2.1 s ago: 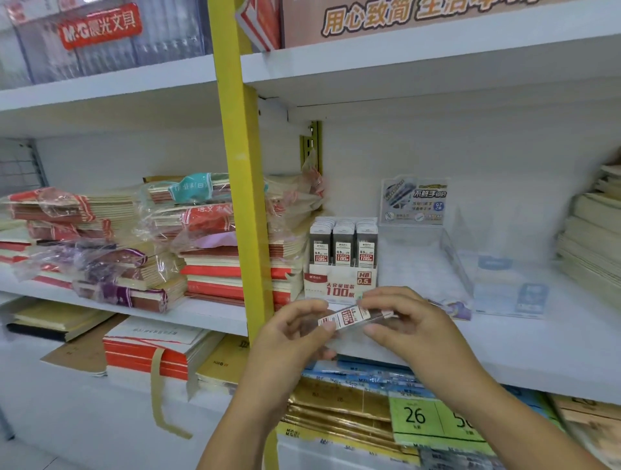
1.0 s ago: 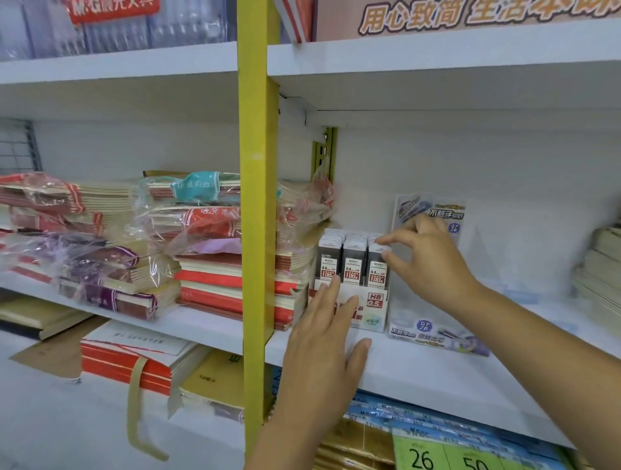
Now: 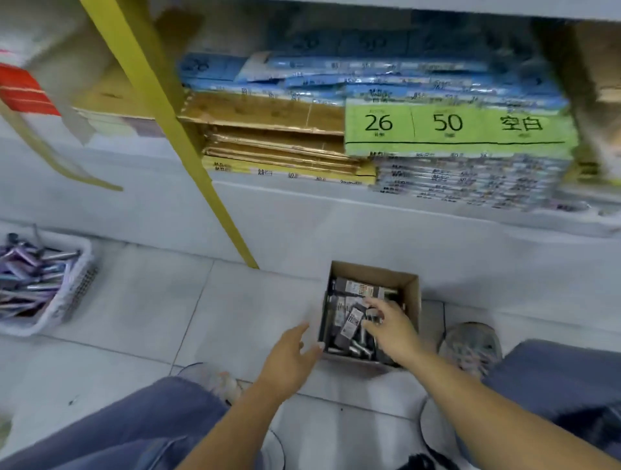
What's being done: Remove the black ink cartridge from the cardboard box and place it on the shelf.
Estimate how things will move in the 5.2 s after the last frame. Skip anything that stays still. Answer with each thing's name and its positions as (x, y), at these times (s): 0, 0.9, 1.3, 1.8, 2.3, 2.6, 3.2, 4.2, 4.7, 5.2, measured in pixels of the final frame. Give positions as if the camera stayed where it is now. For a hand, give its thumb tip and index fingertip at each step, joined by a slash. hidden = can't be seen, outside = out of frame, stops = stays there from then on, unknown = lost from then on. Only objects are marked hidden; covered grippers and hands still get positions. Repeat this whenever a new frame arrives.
bunch of black lead refill cases: (351, 323) (346, 292) (355, 287) (343, 299) (341, 308) (346, 314) (344, 322) (370, 102) outside outside
left hand: (321, 341)/(305, 320) (320, 338)/(327, 317) (320, 338)/(327, 317) (320, 339)/(327, 316) (318, 339)/(326, 319) (318, 339)/(326, 317) (319, 339)/(324, 318) (391, 156)/(406, 140) outside outside
right hand: (361, 322)/(360, 302) (338, 320)/(350, 279) (355, 296)/(354, 286) (335, 319)/(347, 284) (323, 319)/(338, 292) (328, 319)/(340, 302) (322, 319)/(332, 305) (326, 17)/(345, 34) outside outside

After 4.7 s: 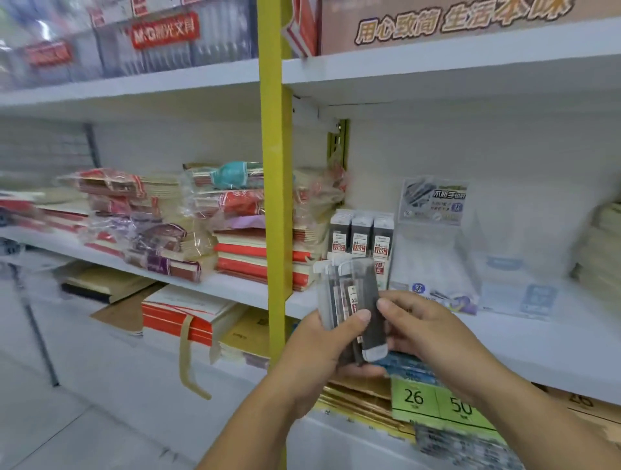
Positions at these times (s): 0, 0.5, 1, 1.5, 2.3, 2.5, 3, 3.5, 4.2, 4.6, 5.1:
bunch of black lead refill cases: (347, 308) (294, 290) (294, 288) (287, 284) (288, 284) (287, 284) (282, 285) (284, 284) (284, 283) (284, 285) (295, 288)
black lead refill case: (370, 310) (367, 297) (337, 303) (337, 231) (326, 229) hidden hidden hidden hidden hidden hidden
black lead refill case: hidden hidden hidden (295, 284) (312, 285) (343, 217) (332, 244) (325, 234) hidden hidden hidden
black lead refill case: hidden hidden hidden hidden hidden (292, 283) (290, 283) (303, 280) (329, 237) (332, 244) (324, 232)
black lead refill case: hidden hidden hidden hidden hidden hidden hidden hidden (295, 284) (297, 285) (319, 284)
left hand: (369, 311)/(372, 303) (314, 283)/(315, 277) (324, 299)/(317, 288) (311, 292)/(306, 280) (311, 289)/(317, 280) (305, 286)/(308, 275) (298, 291)/(299, 277) (310, 287)/(315, 277) (297, 283)/(301, 273) (300, 285)/(301, 276) (318, 291)/(325, 285)
right hand: (377, 300)/(363, 301) (376, 292)/(368, 289) (361, 284)/(344, 277) (341, 222)/(340, 205) (314, 262)/(308, 244) (354, 200)/(357, 186) (331, 233)/(332, 217) (306, 265)/(303, 239) (333, 227)/(332, 207) (336, 232)/(341, 211) (308, 265)/(312, 252)

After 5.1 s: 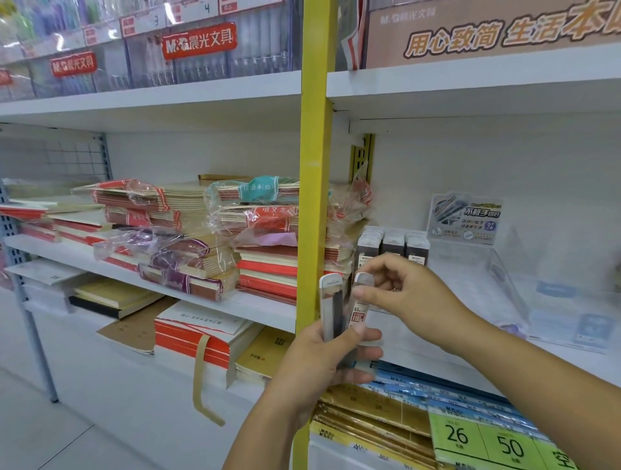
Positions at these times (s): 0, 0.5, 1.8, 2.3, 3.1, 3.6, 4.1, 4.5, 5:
bunch of black lead refill cases: (334, 315) (325, 313) (391, 296) (393, 265) stops
black lead refill case: (358, 310) (377, 245) (368, 266) stops
left hand: (363, 319)/(365, 310) (332, 308)/(338, 308) (401, 314)/(386, 274) (390, 310)/(381, 268) outside outside outside outside outside
right hand: (350, 290)/(354, 276) (369, 228)/(381, 221) (404, 269)/(403, 251) (397, 248)/(390, 238) outside outside outside outside outside

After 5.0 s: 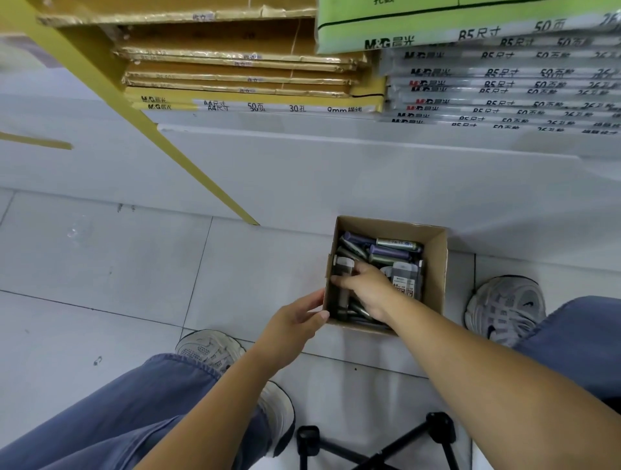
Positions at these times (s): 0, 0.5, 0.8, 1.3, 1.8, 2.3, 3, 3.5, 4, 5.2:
black lead refill case: (343, 281) (406, 263) (471, 297) (456, 306) (457, 307) (438, 257) hidden hidden hidden hidden
black lead refill case: hidden (393, 249) (459, 276) (452, 283) (452, 284) (427, 236) hidden hidden hidden hidden
bunch of black lead refill cases: (405, 283) (405, 283) (404, 295) (411, 294) (384, 284) (392, 285) hidden hidden hidden hidden
left hand: (328, 307)/(340, 283) (354, 288)/(354, 261) (399, 296)/(374, 266) (420, 293)/(408, 274) (394, 274)/(393, 270) (415, 245)/(423, 249) unknown
right hand: (328, 279)/(331, 265) (384, 242)/(393, 235) (447, 276)/(458, 265) (438, 284)/(449, 273) (439, 285)/(447, 272) (416, 228)/(424, 210) unknown

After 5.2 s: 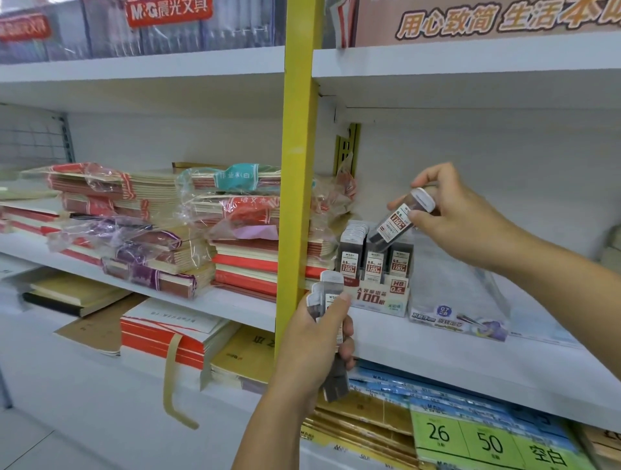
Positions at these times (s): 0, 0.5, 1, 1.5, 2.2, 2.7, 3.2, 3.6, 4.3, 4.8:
black lead refill case: (401, 220) (377, 260) (378, 250) (378, 250) hidden hidden hidden hidden hidden hidden
bunch of black lead refill cases: (331, 329) (324, 333) (331, 336) (325, 344) (330, 330) (347, 334) (340, 321) (341, 317) (341, 318) (386, 309)
black lead refill case: hidden (332, 315) (352, 318) (389, 234) (373, 265) stops
black lead refill case: hidden hidden hidden hidden (339, 333) (412, 244) (399, 268) (399, 265) (399, 265) (404, 251)
left hand: (346, 292)/(347, 295) (340, 301)/(346, 301) (361, 304)/(365, 296) (334, 316)/(344, 314) (347, 300)/(349, 294) (353, 305)/(363, 298) (343, 297)/(354, 291) (344, 294)/(354, 290) (344, 296)/(353, 290) (384, 298)/(387, 296)
right hand: (405, 207)/(412, 189) (378, 248)/(375, 223) (353, 279)/(343, 269) (390, 216)/(390, 211) (375, 248)/(373, 231) (442, 206)/(438, 212) (403, 241)/(401, 241) (389, 235)/(385, 226) (406, 237)/(407, 237) (386, 270)/(380, 269)

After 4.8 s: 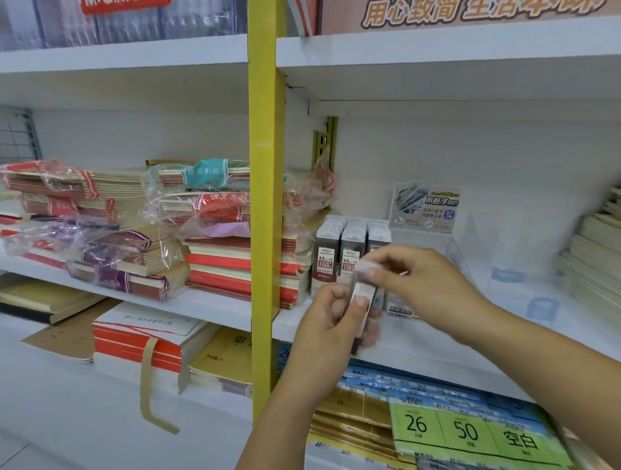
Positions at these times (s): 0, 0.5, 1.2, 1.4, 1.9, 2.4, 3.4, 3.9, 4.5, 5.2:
bunch of black lead refill cases: (361, 303) (379, 255) (421, 316) stops
left hand: (360, 293)/(363, 291) (376, 314)/(365, 269) outside outside outside outside outside outside outside outside
right hand: (360, 264)/(355, 263) (378, 229)/(379, 217) outside outside outside outside outside outside outside outside

